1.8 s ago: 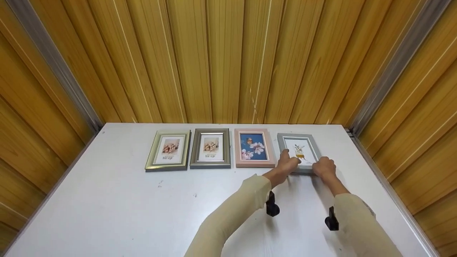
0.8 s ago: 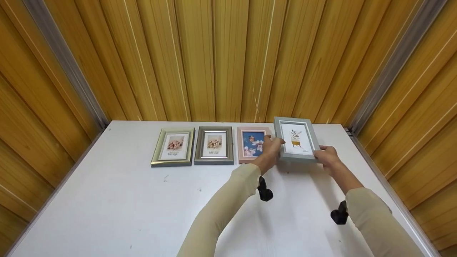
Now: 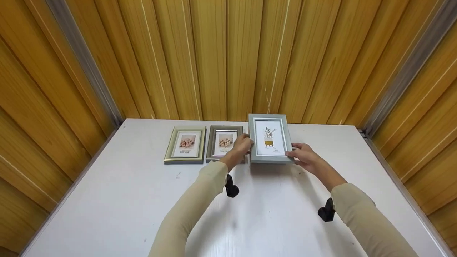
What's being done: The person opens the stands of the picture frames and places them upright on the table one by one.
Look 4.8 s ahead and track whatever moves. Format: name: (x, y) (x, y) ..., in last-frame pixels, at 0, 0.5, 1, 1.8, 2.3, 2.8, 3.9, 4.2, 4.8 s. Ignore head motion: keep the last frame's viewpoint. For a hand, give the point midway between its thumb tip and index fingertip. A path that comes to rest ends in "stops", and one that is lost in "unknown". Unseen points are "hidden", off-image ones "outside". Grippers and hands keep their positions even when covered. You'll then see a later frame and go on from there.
gray-blue picture frame with plant print: (270, 138) (260, 138) (264, 139) (267, 137) (269, 136) (271, 135) stops
left hand: (256, 141) (247, 142) (253, 137) (267, 137) (269, 140) (272, 147) (263, 147) stops
right hand: (292, 151) (282, 152) (280, 156) (275, 159) (273, 158) (269, 157) (273, 160) (274, 157) (278, 160)

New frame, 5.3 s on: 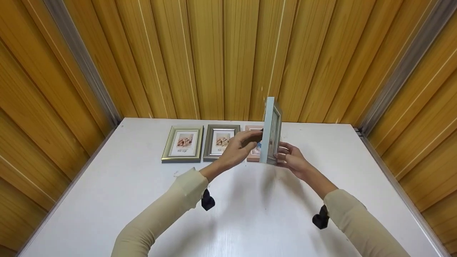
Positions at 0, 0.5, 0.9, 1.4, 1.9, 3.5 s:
gray-blue picture frame with plant print: (271, 131) (278, 132) (284, 132) (301, 125) (311, 125) (313, 132)
left hand: (264, 140) (267, 143) (268, 144) (282, 140) (294, 141) (299, 148)
right hand: (280, 152) (290, 149) (300, 146) (318, 140) (330, 139) (337, 151)

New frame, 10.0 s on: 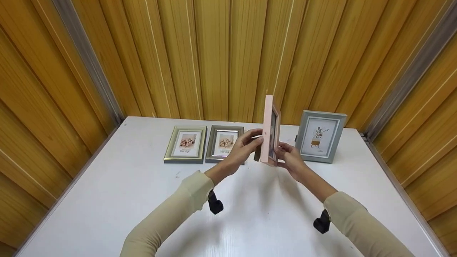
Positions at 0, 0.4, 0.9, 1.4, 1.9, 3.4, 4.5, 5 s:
left hand: (268, 137) (272, 144) (270, 148) (264, 147) (259, 144) (255, 140) (256, 132) (257, 131)
right hand: (278, 149) (277, 150) (275, 152) (275, 153) (274, 154) (286, 149) (292, 141) (291, 142)

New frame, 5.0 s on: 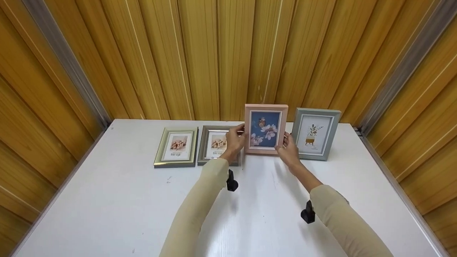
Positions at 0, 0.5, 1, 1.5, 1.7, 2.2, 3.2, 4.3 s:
left hand: (250, 131) (252, 131) (246, 135) (216, 141) (213, 146) (213, 152) (209, 152) unknown
right hand: (285, 141) (287, 145) (285, 145) (263, 156) (251, 161) (238, 163) (245, 162) unknown

